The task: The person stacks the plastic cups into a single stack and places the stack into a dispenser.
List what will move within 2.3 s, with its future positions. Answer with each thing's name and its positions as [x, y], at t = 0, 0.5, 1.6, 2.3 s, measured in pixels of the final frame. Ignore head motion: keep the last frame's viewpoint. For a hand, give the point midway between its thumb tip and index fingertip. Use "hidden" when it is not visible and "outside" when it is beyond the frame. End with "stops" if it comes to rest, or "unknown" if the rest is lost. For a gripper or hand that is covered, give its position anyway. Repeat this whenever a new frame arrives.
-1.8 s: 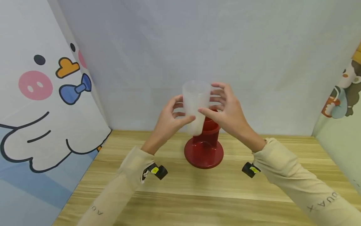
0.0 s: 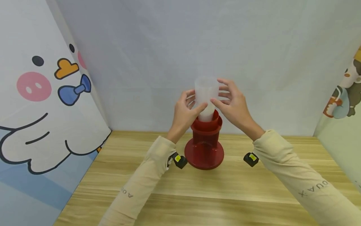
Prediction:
stack of translucent plastic cups: [206, 100] [207, 108] [206, 117] [206, 118]
left hand: [198, 97] [199, 108] [200, 107] [198, 110]
right hand: [210, 91] [211, 102] [208, 109] [210, 114]

